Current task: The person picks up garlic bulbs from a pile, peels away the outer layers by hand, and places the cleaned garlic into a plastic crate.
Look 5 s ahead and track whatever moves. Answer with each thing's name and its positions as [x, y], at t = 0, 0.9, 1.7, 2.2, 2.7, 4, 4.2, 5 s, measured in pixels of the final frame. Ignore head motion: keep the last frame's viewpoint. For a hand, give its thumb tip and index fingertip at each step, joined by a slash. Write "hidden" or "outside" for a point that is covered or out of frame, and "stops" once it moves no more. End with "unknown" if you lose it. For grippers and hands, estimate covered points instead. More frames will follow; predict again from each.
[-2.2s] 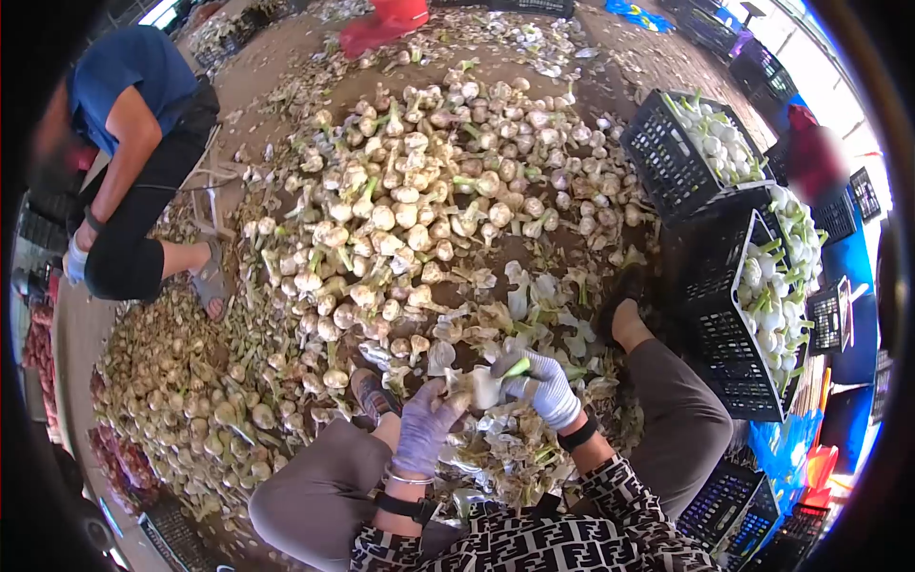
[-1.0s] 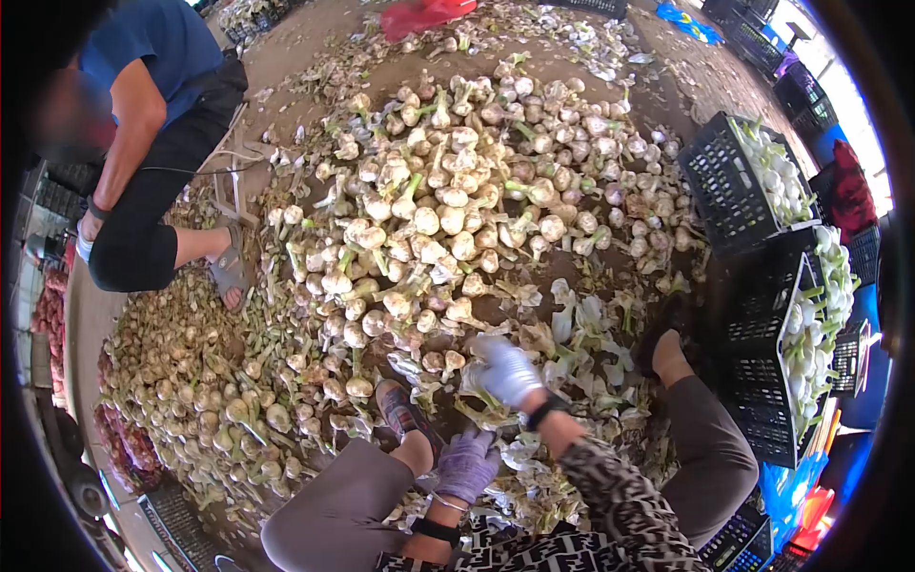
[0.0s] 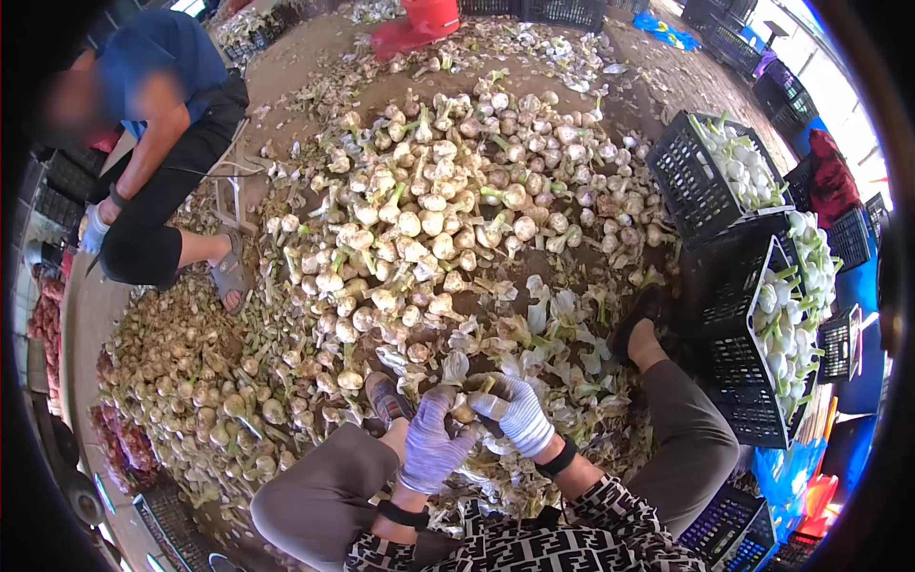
garlic bulb with green stem: [462, 408] [105, 435] [502, 381] [477, 445] [442, 464] [520, 299] [523, 311] [543, 307]
left hand: [468, 426]/[454, 394] [115, 487]/[59, 397] [527, 424]/[478, 349] [494, 459]/[474, 431] [463, 514]/[424, 449] [526, 299]/[519, 293] [533, 298]/[523, 303] [519, 293]/[510, 277]
right hand: [475, 398]/[469, 385] [204, 453]/[179, 397] [554, 409]/[527, 342] [502, 430]/[492, 391] [498, 465]/[478, 415] [538, 307]/[530, 299] [537, 309]/[532, 297] [562, 293]/[553, 294]

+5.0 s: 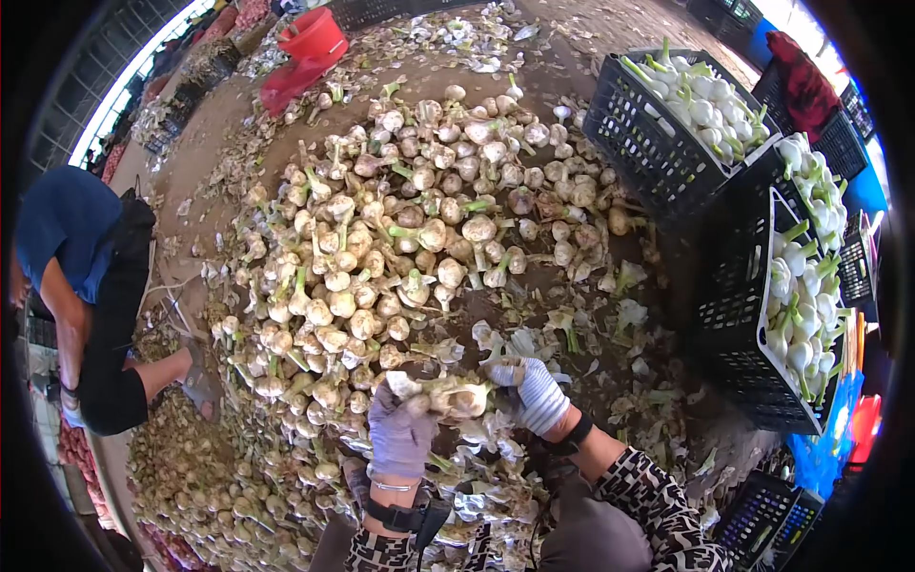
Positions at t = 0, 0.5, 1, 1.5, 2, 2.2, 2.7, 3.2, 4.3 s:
garlic bulb with green stem: [466, 400] [457, 412] [431, 406] [437, 399] hidden hidden hidden hidden [474, 414]
garlic bulb with green stem: [495, 276] [495, 276] [499, 275] [454, 335] [474, 378] [478, 379] [466, 383] [493, 396] [486, 368]
left hand: [423, 403]/[413, 378] [466, 423]/[450, 391] [447, 396]/[444, 384] [464, 375]/[441, 341] [472, 396]/[466, 365] [477, 398]/[467, 366] [455, 395]/[452, 376] [488, 397]/[479, 380] [491, 389]/[469, 364]
right hand: [492, 369]/[484, 370] [478, 373]/[470, 371] [497, 285]/[506, 270] [476, 320]/[467, 318] [483, 360]/[471, 354] [487, 367]/[475, 356] [486, 395]/[475, 375] [501, 383]/[487, 368] [508, 379]/[498, 367]

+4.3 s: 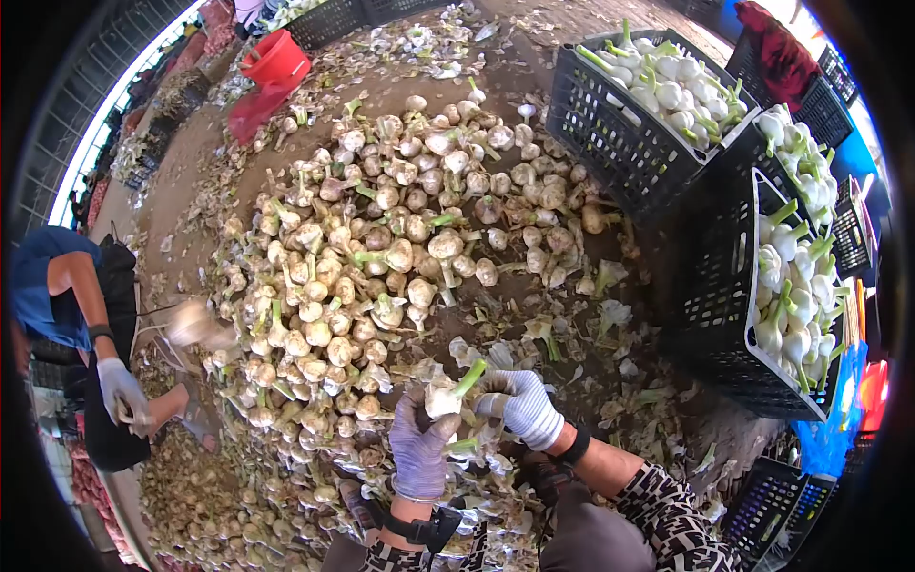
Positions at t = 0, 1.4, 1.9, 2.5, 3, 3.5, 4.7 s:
garlic bulb with green stem: [442, 442] [433, 460] [444, 456] [447, 444] stops
garlic bulb with green stem: [443, 400] [471, 394] [460, 400] [456, 401] [459, 401] [463, 410] [458, 408]
left hand: [455, 418]/[435, 391] [451, 446]/[451, 421] [477, 424]/[455, 382] [462, 412]/[445, 386] [455, 419]/[445, 390] [481, 429]/[456, 396] [440, 406]/[459, 404]
right hand: [476, 404]/[466, 391] [505, 377]/[496, 368] [503, 401]/[496, 383] [483, 410]/[477, 389] [487, 412]/[481, 395] [492, 389]/[473, 378] [477, 417]/[465, 388]

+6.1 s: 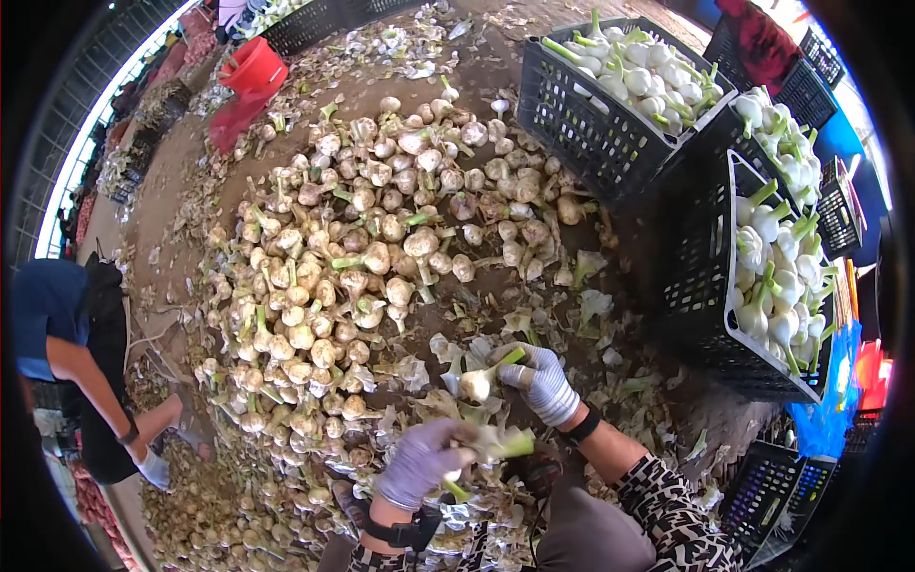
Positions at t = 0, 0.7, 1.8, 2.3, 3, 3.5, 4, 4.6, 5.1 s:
garlic bulb with green stem: [449, 470] [435, 437] [430, 429] [444, 425] [448, 422] [477, 415] hidden hidden hidden
garlic bulb with green stem: [476, 385] [470, 391] [483, 377] [475, 385] [468, 385] [474, 379] [639, 92] hidden hidden
left hand: [465, 447]/[464, 421] [449, 404]/[451, 394] [424, 394]/[431, 400] [453, 395]/[456, 396] [454, 391]/[458, 395] [421, 397]/[423, 390] [479, 439]/[468, 418] [460, 409]/[457, 389] [443, 408]/[440, 385]
right hand: [499, 375]/[494, 368] [490, 399]/[484, 387] [510, 360]/[506, 349] [497, 378]/[495, 364] [485, 385]/[482, 370] [483, 395]/[469, 361] [662, 153]/[650, 140] [513, 294]/[517, 268] [484, 292]/[492, 265]

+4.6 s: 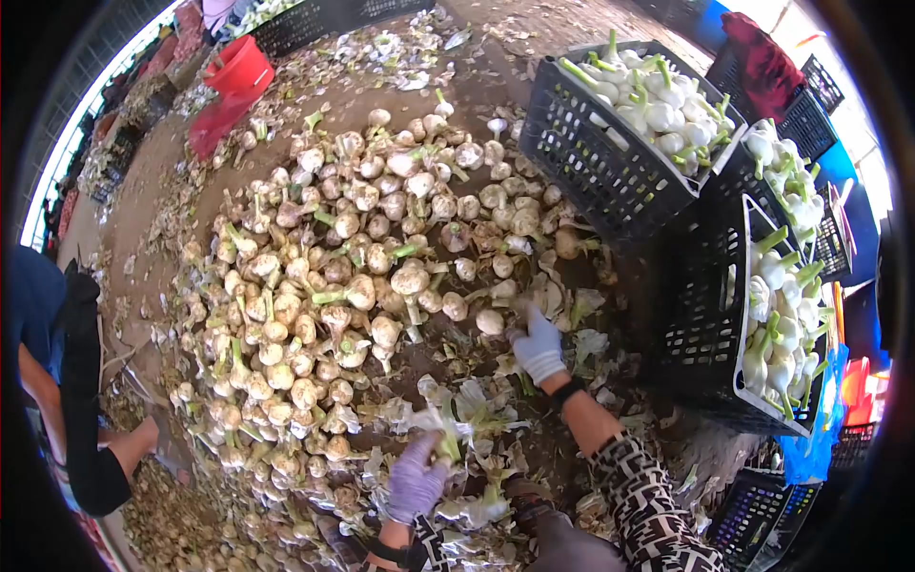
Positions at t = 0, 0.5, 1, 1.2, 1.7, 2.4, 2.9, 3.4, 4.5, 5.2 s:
garlic bulb with long stem: hidden hidden [482, 339] [442, 392] [432, 454] [438, 460] [440, 462] [421, 451] [462, 452] [816, 378]
left hand: [454, 462]/[450, 440] [436, 460]/[432, 436] [432, 444]/[432, 431] [438, 442]/[426, 420] [448, 467]/[414, 422] [448, 475]/[442, 434] [447, 475]/[446, 443] [408, 447]/[414, 431] [425, 453]/[417, 422] [498, 553]/[504, 540]
right hand: [508, 336]/[513, 308] [478, 334]/[487, 305] [483, 352]/[476, 329] [459, 399]/[450, 375] [438, 434]/[434, 419] [442, 434]/[437, 430] [452, 439]/[443, 438] [452, 463]/[434, 442] [483, 417]/[464, 423] [674, 335]/[672, 294]

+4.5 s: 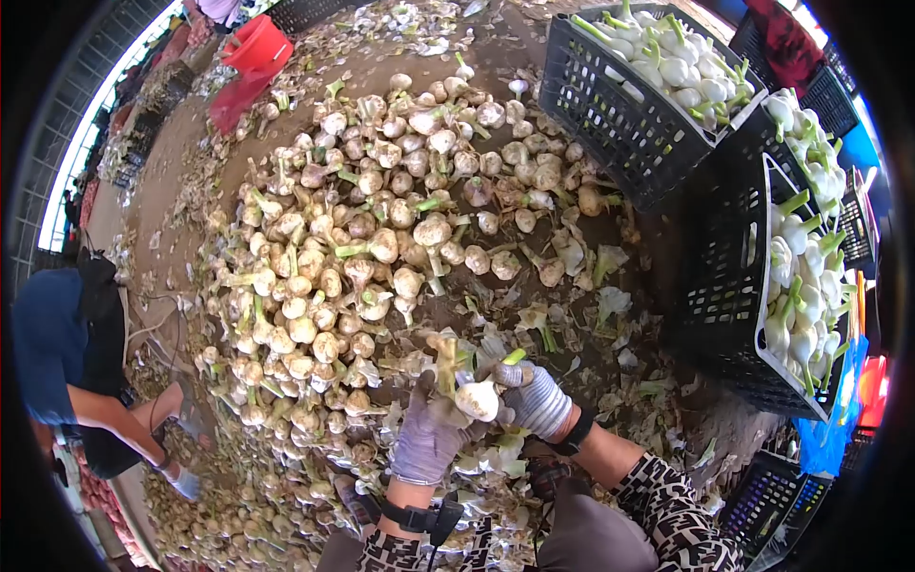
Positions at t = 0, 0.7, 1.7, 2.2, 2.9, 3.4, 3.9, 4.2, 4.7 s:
garlic bulb with long stem: [478, 400] [838, 339] hidden hidden hidden hidden hidden hidden hidden
garlic bulb with thick stem: hidden [700, 303] [461, 402] [453, 404] [438, 405] [476, 392] [539, 339] hidden hidden
unpeeled garlic bulb: hidden hidden hidden hidden hidden hidden hidden [343, 396] [433, 406]
left hand: [439, 398]/[435, 370] [510, 516]/[518, 504] [481, 417]/[457, 372] [427, 391]/[449, 385] [402, 390]/[454, 396] [431, 410]/[420, 387] [437, 456]/[431, 442] [369, 420]/[356, 393] [453, 421]/[425, 392]
right hand: [499, 364]/[480, 371] [693, 281]/[689, 238] [468, 374]/[468, 341] [487, 398]/[471, 383] [478, 387]/[477, 343] [497, 371]/[494, 371] [568, 334]/[555, 317] [737, 291]/[707, 233] [461, 377]/[459, 372]

